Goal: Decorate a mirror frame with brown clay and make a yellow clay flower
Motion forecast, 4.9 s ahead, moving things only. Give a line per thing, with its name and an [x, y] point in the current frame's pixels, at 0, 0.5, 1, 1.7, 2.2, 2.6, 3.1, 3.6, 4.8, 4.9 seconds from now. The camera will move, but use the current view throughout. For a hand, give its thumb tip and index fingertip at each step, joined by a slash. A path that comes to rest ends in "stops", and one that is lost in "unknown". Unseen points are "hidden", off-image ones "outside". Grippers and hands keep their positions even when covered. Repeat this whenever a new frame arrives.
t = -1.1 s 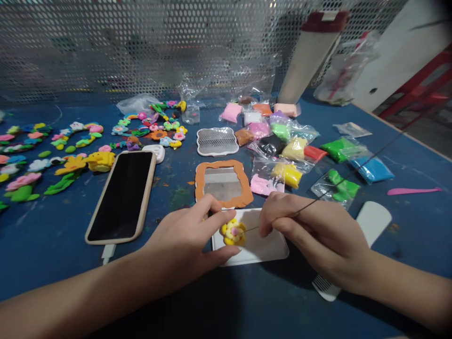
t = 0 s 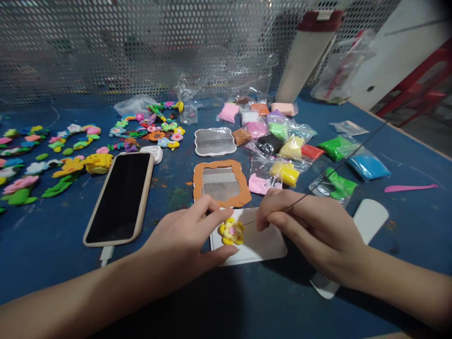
long thin metal wire: [332, 173] [334, 173] [334, 173] [334, 174] [334, 178] [332, 174] [338, 177] [338, 178] [342, 183] [342, 183]
left hand: [227, 245]/[232, 213] [228, 244]/[232, 215] [227, 244]/[232, 215] [228, 244]/[232, 215] [228, 246]/[232, 216] [227, 245]/[232, 216] [227, 220]/[228, 210] [229, 222]/[227, 211] [224, 225]/[228, 212] [224, 225]/[228, 212]

